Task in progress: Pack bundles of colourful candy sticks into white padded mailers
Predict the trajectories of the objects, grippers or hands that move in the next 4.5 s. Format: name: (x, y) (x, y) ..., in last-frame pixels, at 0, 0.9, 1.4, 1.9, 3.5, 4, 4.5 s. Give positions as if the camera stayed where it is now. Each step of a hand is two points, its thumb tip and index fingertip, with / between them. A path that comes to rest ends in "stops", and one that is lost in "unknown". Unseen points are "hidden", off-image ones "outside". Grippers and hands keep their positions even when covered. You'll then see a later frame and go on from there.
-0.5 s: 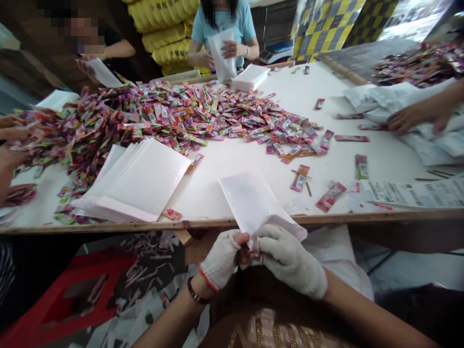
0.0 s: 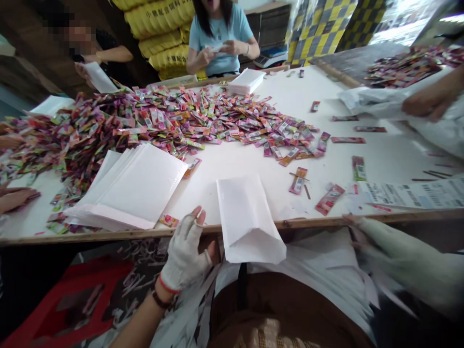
white padded mailer: (249, 218) (245, 206) (247, 199) (248, 192) (342, 105) stops
bunch of colourful candy sticks: hidden hidden hidden hidden (267, 125) (275, 188) (268, 174)
left hand: (215, 239)/(207, 212) (225, 225)/(223, 234) (266, 237)/(275, 216) (276, 253)/(288, 214) unknown
right hand: (355, 236)/(341, 230) (271, 217)/(285, 228) (255, 191)/(259, 199) (258, 186)/(260, 192) (265, 107)/(271, 102) (280, 190)/(279, 178) (303, 164)/(300, 157)

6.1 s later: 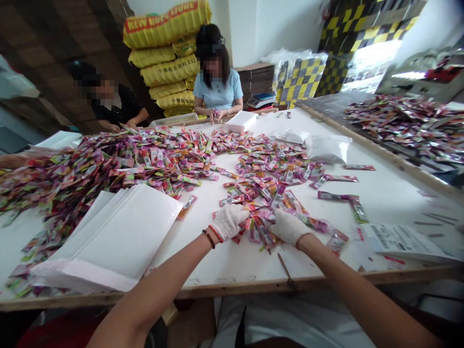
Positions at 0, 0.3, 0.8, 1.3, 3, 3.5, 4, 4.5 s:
bunch of colourful candy sticks: (260, 221) (273, 221) (275, 222) (282, 232) (279, 196) (294, 219) (280, 233) (255, 234)
left hand: (242, 222)/(246, 218) (251, 206)/(253, 195) (256, 204)/(261, 195) (265, 236)/(268, 232) (275, 201)/(270, 192) (288, 228)/(290, 226) (236, 218)/(235, 209) (243, 226)/(240, 212)
right hand: (271, 223)/(272, 217) (295, 210)/(289, 202) (300, 220)/(292, 218) (305, 233)/(301, 229) (288, 201)/(288, 198) (301, 214)/(302, 212) (287, 231)/(283, 225) (262, 238)/(256, 234)

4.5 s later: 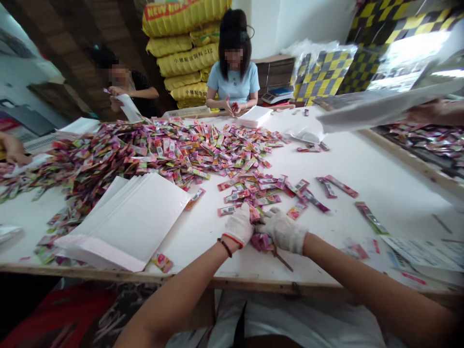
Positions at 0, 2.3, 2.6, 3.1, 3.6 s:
bunch of colourful candy sticks: (261, 232) (268, 246) (268, 240) (272, 242) (273, 241)
left hand: (250, 223)/(248, 209) (258, 236)/(265, 230) (259, 233)/(263, 239) (262, 236)/(264, 237) (270, 229)/(271, 233)
right hand: (268, 237)/(262, 233) (275, 254)/(269, 238) (273, 251)/(266, 241) (271, 253)/(273, 247) (269, 248)/(270, 243)

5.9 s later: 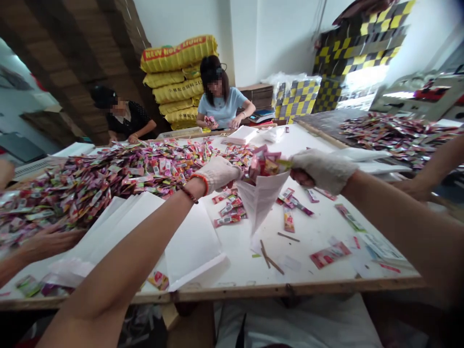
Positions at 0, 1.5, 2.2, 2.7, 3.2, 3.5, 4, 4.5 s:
white padded mailer: (260, 198) (275, 274) (264, 281) (282, 282) (273, 289) (270, 281) (267, 265) (309, 167)
left hand: (239, 175)/(235, 183) (259, 338)/outside (254, 310)/(254, 329) (262, 311)/(264, 332) (230, 313)/(231, 305) (248, 328)/(257, 323) (243, 285)/(237, 275) (248, 255)/(250, 247)

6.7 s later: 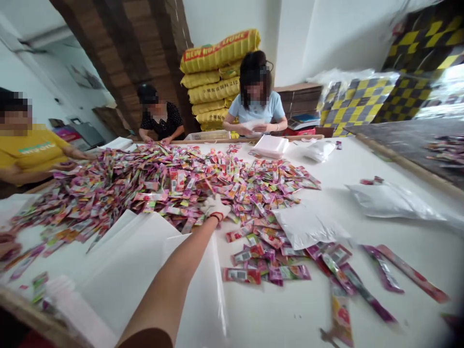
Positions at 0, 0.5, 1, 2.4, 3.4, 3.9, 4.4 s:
bunch of colourful candy sticks: hidden (275, 254) (321, 271) (319, 314) (324, 340) (309, 328) (300, 276)

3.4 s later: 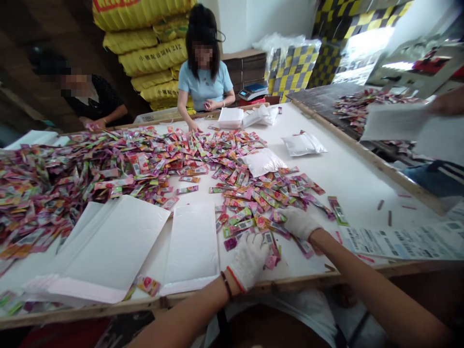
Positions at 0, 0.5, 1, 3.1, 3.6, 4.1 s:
bunch of colourful candy sticks: (267, 230) (259, 229) (252, 203) (249, 201) (246, 203) (242, 200)
left hand: (264, 253)/(266, 251) (241, 244)/(243, 238) (241, 209)/(242, 196) (230, 190)/(229, 185) unknown
right hand: (285, 220)/(278, 214) (276, 227)/(274, 223) (264, 221)/(266, 216) (270, 209)/(265, 204) (257, 215)/(252, 213) (258, 206)/(256, 205)

